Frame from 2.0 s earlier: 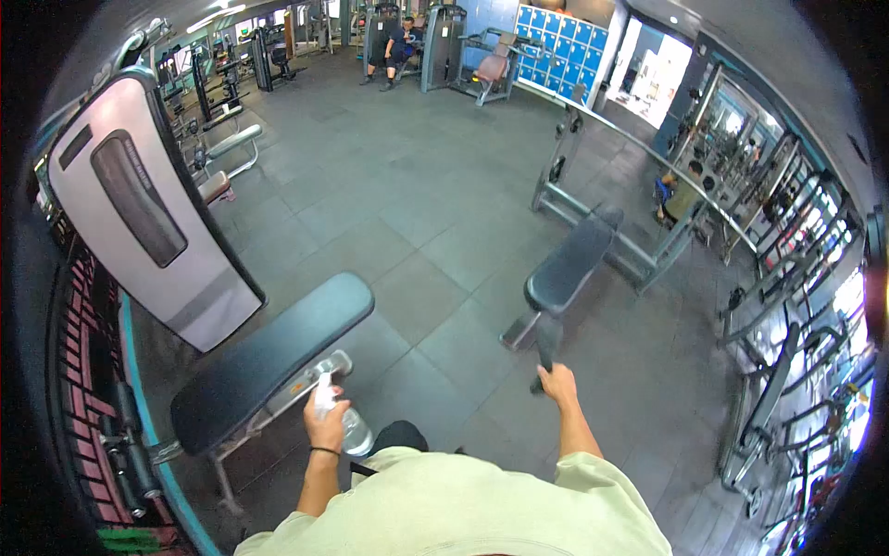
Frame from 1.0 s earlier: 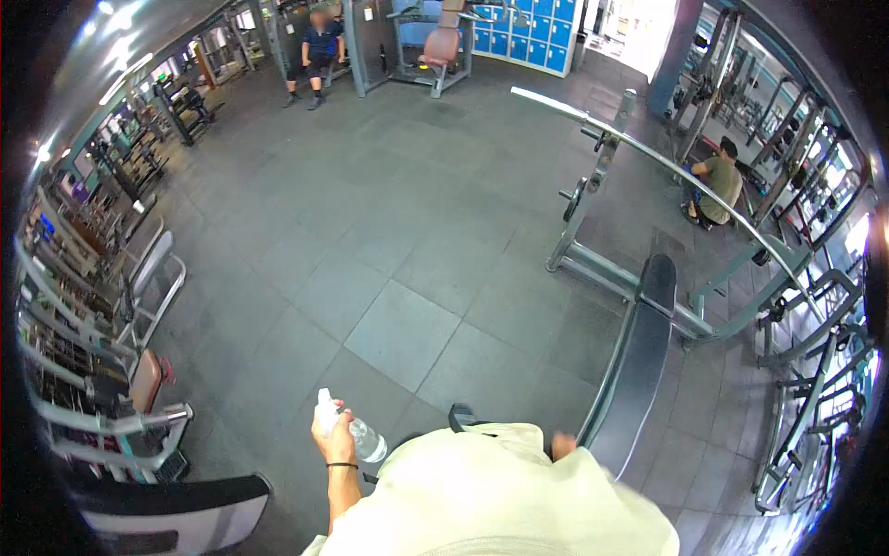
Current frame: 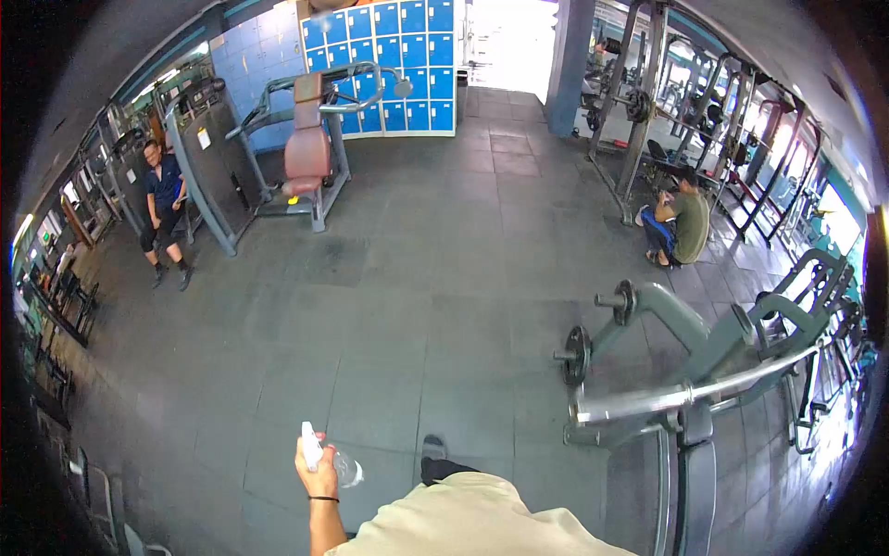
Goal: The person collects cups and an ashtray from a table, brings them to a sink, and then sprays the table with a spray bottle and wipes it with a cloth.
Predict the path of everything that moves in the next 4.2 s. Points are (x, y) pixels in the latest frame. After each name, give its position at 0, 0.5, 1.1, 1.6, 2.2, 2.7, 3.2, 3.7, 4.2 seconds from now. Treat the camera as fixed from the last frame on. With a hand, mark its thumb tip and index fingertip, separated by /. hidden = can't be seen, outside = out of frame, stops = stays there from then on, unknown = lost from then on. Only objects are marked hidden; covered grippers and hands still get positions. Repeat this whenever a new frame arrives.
clear spray bottle with white nozzle: (333, 460) (360, 266) (412, 134) (444, 105) (477, 78) (480, 74) (489, 58) (483, 55) (477, 46)
dark gray cloth: (521, 364) (495, 228) (517, 154) (526, 122) (537, 98) (542, 85) (528, 84) (518, 83) (494, 47)
left hand: (329, 450)/(321, 439) (362, 256)/(359, 251) (415, 130)/(413, 128) (448, 102)/(445, 103) (478, 77)/(478, 77) (480, 73)/(479, 73) (490, 57)/(489, 57) (483, 54)/(482, 55) (477, 46)/(476, 46)
right hand: (554, 508)/(560, 518) (492, 250)/(500, 260) (500, 258)/(507, 266) (518, 126)/(523, 132) (527, 151)/(528, 155) (535, 88)/(538, 92) (526, 103)/(527, 106) (518, 80)/(520, 83) (498, 45)/(498, 46)

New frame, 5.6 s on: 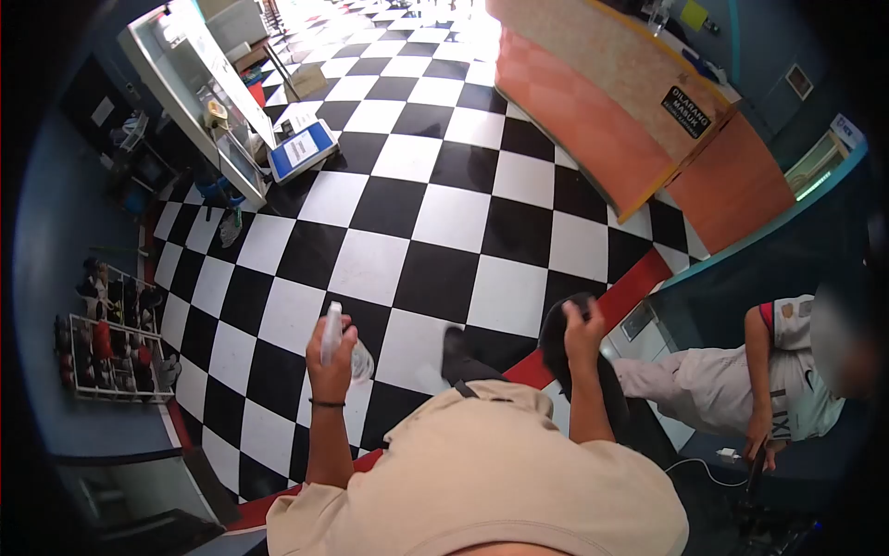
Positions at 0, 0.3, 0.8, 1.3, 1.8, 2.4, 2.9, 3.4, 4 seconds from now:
clear spray bottle with white nozzle: (350, 353) (337, 234) (319, 122) (314, 49) (310, 25) outside outside outside outside
dark gray cloth: (569, 347) (574, 127) (451, 12) (374, 32) outside outside outside outside outside
left hand: (350, 330)/(346, 323) (334, 211)/(333, 207) (323, 110)/(324, 111) (321, 42)/(323, 42) (312, 22)/(311, 23) outside outside outside outside
right hand: (569, 303)/(572, 302) (604, 150)/(617, 159) (485, 10)/(507, 14) (401, 27)/(407, 31) outside outside outside outside outside

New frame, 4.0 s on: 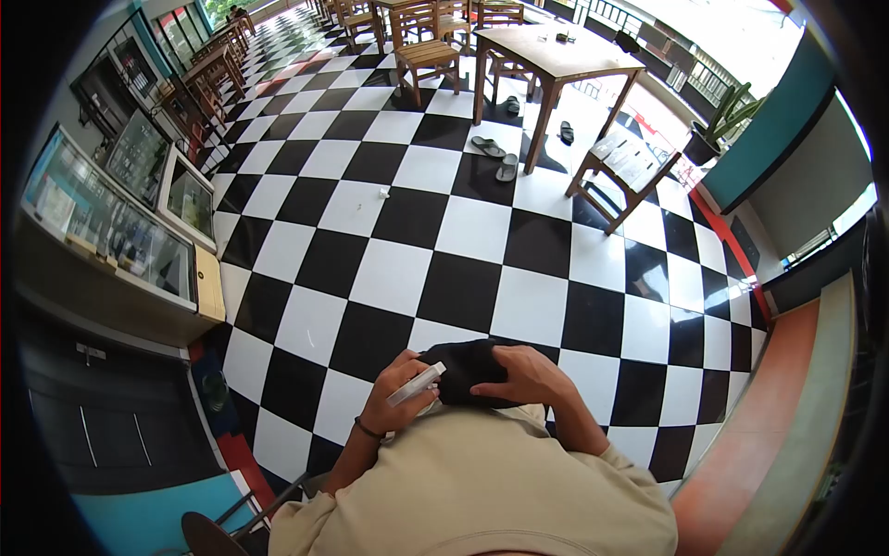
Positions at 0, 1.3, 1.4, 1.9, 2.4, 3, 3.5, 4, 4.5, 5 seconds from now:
clear spray bottle with white nozzle: (414, 388) (392, 44) (391, 37) (407, 21) (456, 7) (495, 5) (506, 15) stops
dark gray cloth: (468, 371) (413, 67) (407, 57) (448, 44) (482, 43) (520, 47) stops
left hand: (434, 393)/(433, 382) (398, 38)/(398, 38) (396, 32)/(395, 32) (413, 18)/(415, 18) (462, 3)/(462, 3) (500, 2)/(500, 1) (508, 14)/(512, 11) (508, 16)/(514, 12) (499, 18)/(511, 15) (562, 27)/(563, 21)
right hand: (477, 390)/(500, 367) (427, 36)/(430, 38) (420, 25)/(423, 27) (445, 22)/(449, 21) (484, 18)/(487, 19) (522, 29)/(533, 32) (533, 21)/(549, 25) (544, 24)/(557, 27) (553, 33)/(568, 35) (557, 27)/(571, 31)

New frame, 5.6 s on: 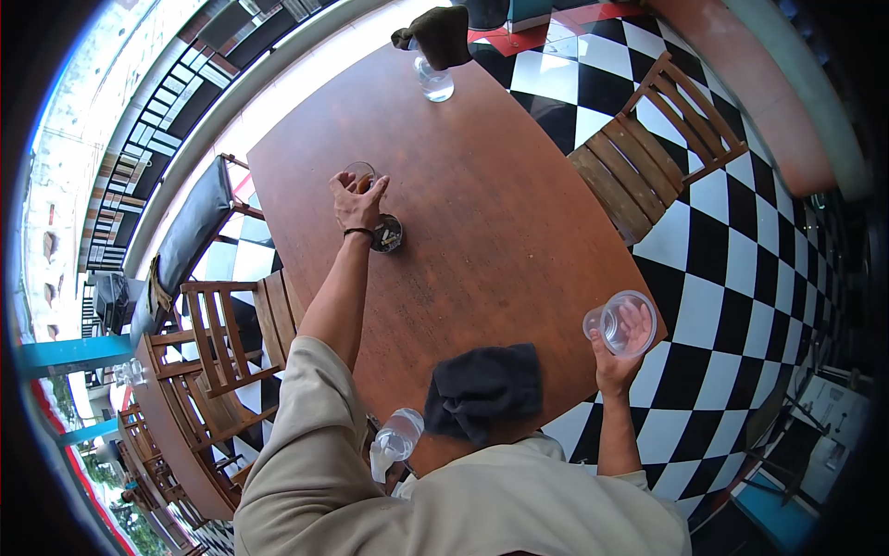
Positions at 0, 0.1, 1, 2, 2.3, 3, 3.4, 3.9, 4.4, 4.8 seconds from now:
clear plastic cup: (622, 324) (623, 329) (613, 545) (756, 519) (778, 500) (834, 441) hidden hidden hidden hidden
small glass with dark residue: (360, 181) (353, 172) outside (771, 490) (809, 457) (847, 404) hidden hidden hidden hidden
left hand: (386, 178)/(346, 173) (381, 174)/(341, 166) outside (762, 505)/(776, 482) (802, 467)/(813, 456) (844, 413)/(848, 400) unknown
right hand: (591, 333)/(638, 305) (592, 339)/(640, 310) (586, 555)/(633, 537) (754, 520)/(761, 516) (780, 495)/(779, 502) (835, 438)/(835, 442) unknown

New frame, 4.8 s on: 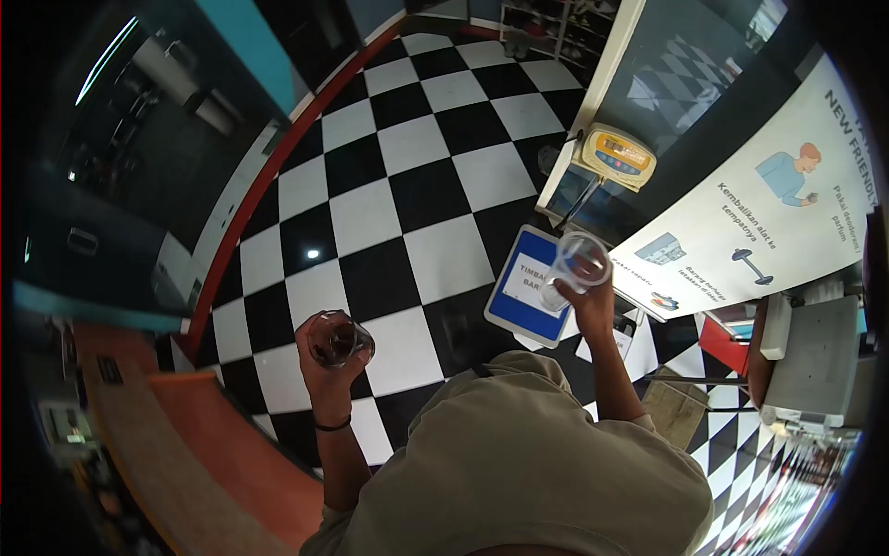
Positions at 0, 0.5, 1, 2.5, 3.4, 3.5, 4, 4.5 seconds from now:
clear plastic cup: (576, 268) (493, 39) (543, 21) (709, 50) hidden hidden hidden hidden
small glass with dark residue: (338, 341) (345, 100) outside (684, 11) (714, 40) (714, 38) (746, 65) (764, 109)
left hand: (367, 352)/(325, 317) (355, 105)/(342, 93) outside (684, 14)/(686, 12) (716, 41)/(711, 39) (717, 41)/(713, 40) (746, 66)/(747, 67) (763, 110)/(764, 109)
right hand: (556, 285)/(590, 251) (470, 46)/(508, 34) (526, 16)/(559, 25) (704, 51)/(715, 52) (720, 101)/(730, 110) (714, 98)/(724, 108) (685, 105)/(681, 106) (689, 114)/(685, 118)

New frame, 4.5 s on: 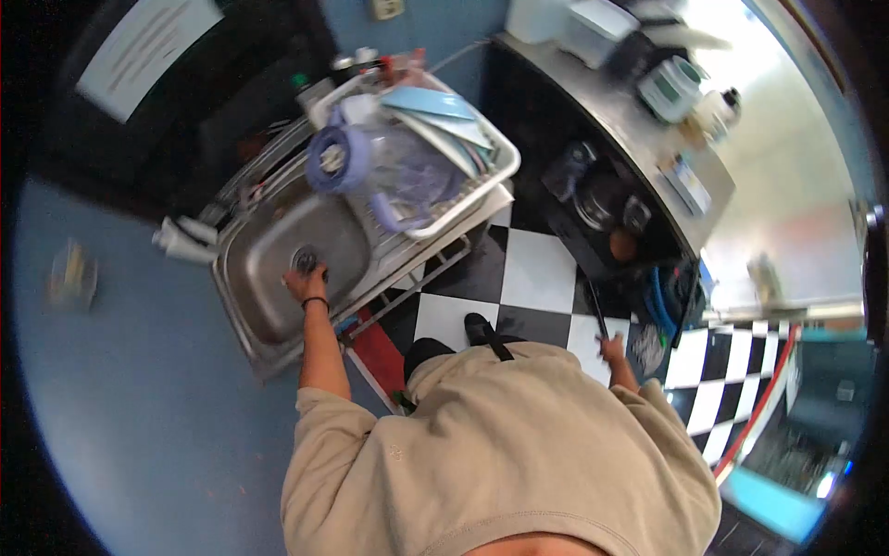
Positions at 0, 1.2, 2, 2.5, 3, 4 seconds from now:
left hand: (325, 261)/(297, 265) (437, 310)/(436, 282) (708, 358)/(704, 359) (829, 342)/(828, 350) (832, 266)/(835, 272) (790, 143)/(787, 140)
right hand: (598, 335)/(608, 330) (669, 446)/(680, 438) (743, 465)/(740, 467) (803, 394)/(802, 394) (823, 301)/(822, 307) (797, 128)/(797, 126)

